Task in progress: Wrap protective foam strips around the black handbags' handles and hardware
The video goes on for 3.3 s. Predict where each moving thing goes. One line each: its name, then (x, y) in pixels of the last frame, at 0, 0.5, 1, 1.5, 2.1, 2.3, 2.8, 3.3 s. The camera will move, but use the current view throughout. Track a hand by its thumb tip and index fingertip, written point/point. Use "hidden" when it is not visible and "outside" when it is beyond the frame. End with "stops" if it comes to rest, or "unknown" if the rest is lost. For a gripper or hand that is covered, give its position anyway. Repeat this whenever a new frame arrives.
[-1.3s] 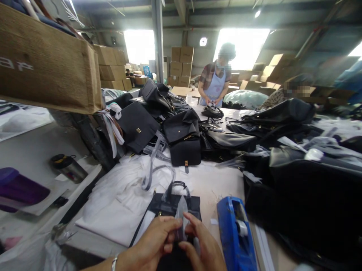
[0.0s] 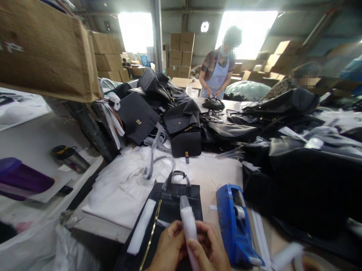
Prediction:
white foam strip: (190, 233) (193, 230) (191, 235) (189, 241) (189, 250) stops
plastic-wrapped bag strap: (185, 205) (186, 203) (186, 208) (186, 214) (185, 218) stops
left hand: (193, 228)/(189, 229) (189, 219)/(196, 222) (189, 227)/(193, 230) (187, 236)/(192, 235) (186, 242)/(190, 237) (186, 244)/(190, 236) (188, 242)/(192, 238) (185, 239)/(190, 235)
right hand: (194, 238)/(191, 226) (195, 234)/(198, 221) (195, 246)/(195, 228) (194, 252)/(195, 235) (190, 256)/(193, 244) (190, 255)/(193, 243) (187, 262)/(191, 243) (188, 257)/(190, 245)

